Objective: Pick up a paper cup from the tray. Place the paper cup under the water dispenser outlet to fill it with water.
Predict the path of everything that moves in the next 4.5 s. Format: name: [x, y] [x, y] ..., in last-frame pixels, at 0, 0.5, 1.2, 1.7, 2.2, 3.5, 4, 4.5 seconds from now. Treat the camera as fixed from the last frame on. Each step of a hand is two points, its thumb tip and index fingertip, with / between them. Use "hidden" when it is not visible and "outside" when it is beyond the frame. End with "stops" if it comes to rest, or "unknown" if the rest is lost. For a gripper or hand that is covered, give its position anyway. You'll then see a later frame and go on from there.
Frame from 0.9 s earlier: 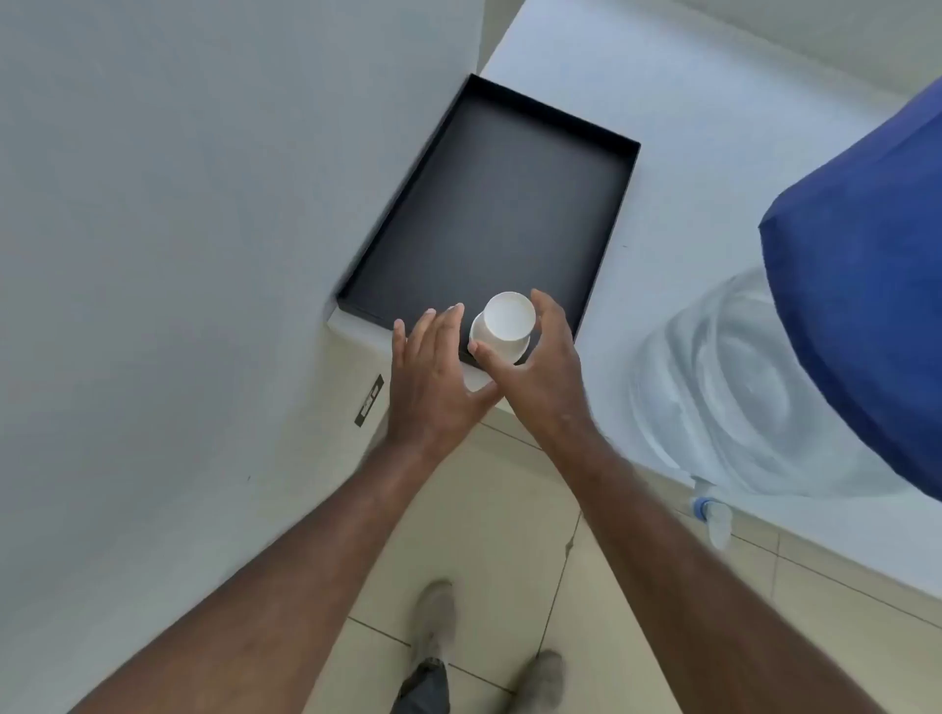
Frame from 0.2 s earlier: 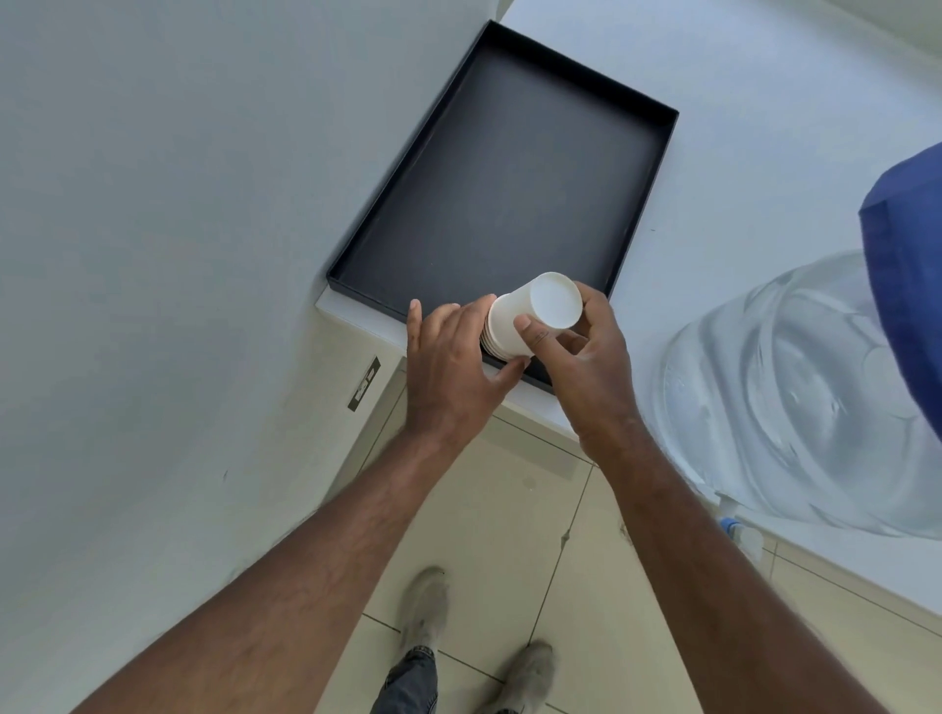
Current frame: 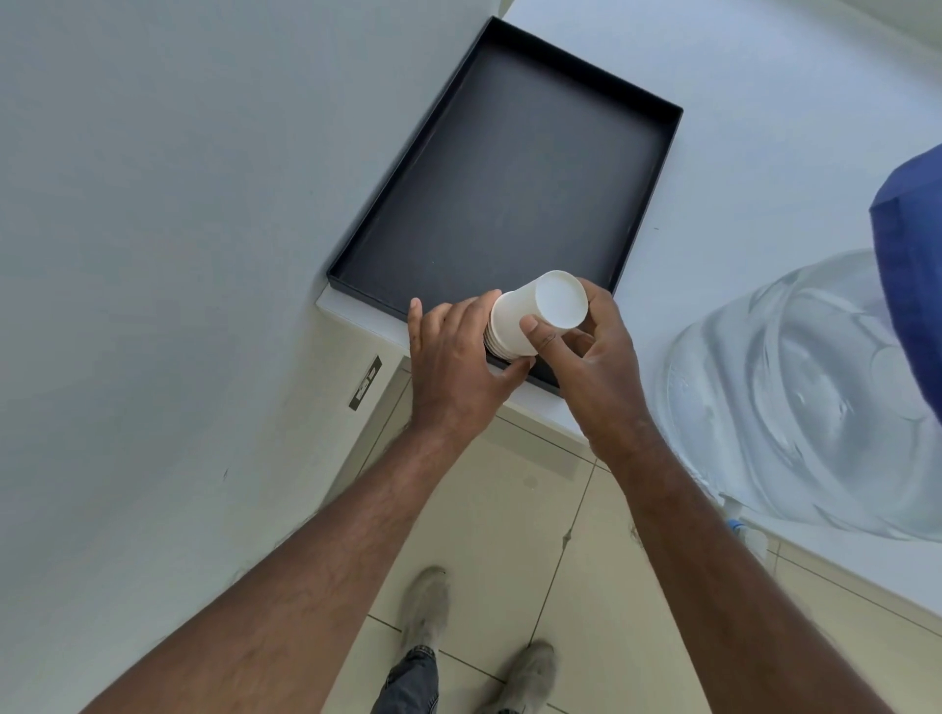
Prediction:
white paper cup: [542, 309] [549, 307] [560, 307] [567, 305] [601, 275] [739, 673] [711, 575] [716, 548]
stack of white paper cups: [502, 339] [504, 339] [508, 332] [510, 332] [520, 314] stops
left hand: [528, 351]/[492, 295] [531, 353]/[498, 300] [539, 349]/[507, 290] [538, 351]/[510, 293] [533, 345]/[502, 297] [719, 576]/[715, 529] [747, 590]/[768, 537] [756, 576]/[760, 535]
right hand: [530, 318]/[560, 281] [536, 307]/[575, 283] [572, 297]/[579, 276] [546, 308]/[580, 281] [576, 282]/[617, 251] [729, 690]/[759, 667] [667, 591]/[686, 558] [676, 554]/[716, 530]

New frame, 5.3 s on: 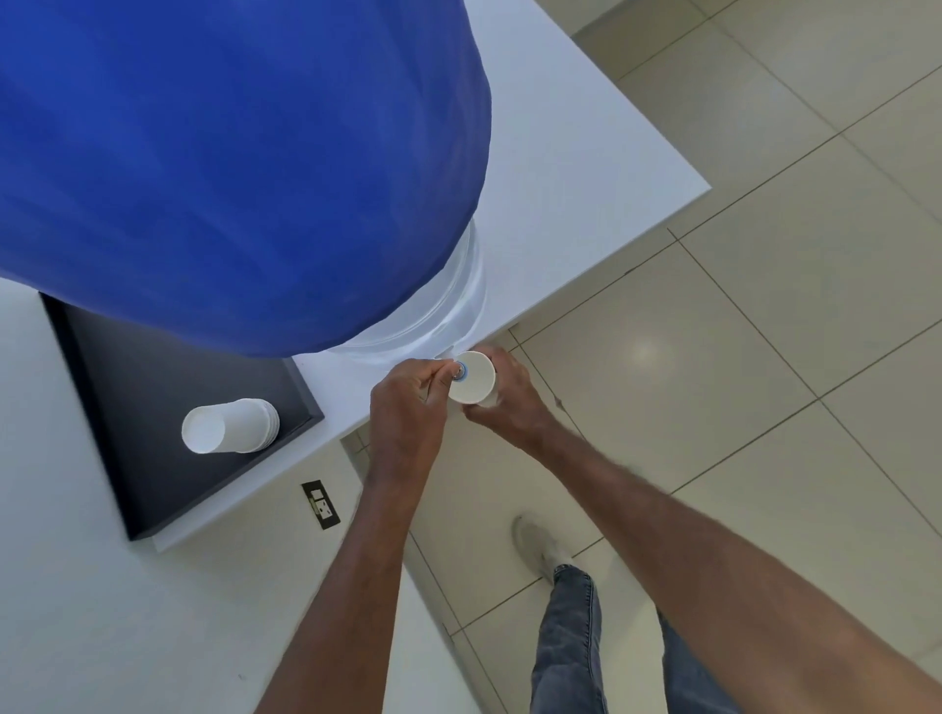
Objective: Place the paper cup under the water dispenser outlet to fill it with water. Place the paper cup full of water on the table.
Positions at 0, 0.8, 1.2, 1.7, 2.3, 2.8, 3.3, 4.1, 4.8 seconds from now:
white paper cup: [474, 380] [477, 379] [477, 380] [476, 380] [478, 379] [490, 383] [599, 322] [607, 155] [602, 154]
left hand: [451, 366]/[452, 364] [452, 365]/[454, 363] [452, 365]/[452, 360] [451, 367]/[452, 359] [456, 386]/[455, 370] [472, 404]/[467, 384] [560, 346]/[558, 325] [554, 230]/[532, 206] [559, 240]/[524, 215]
right hand: [465, 408]/[469, 363] [468, 402]/[475, 361] [466, 404]/[474, 362] [467, 404]/[473, 361] [462, 402]/[470, 361] [479, 406]/[486, 365] [594, 344]/[594, 296] [595, 182]/[607, 136] [587, 184]/[605, 132]

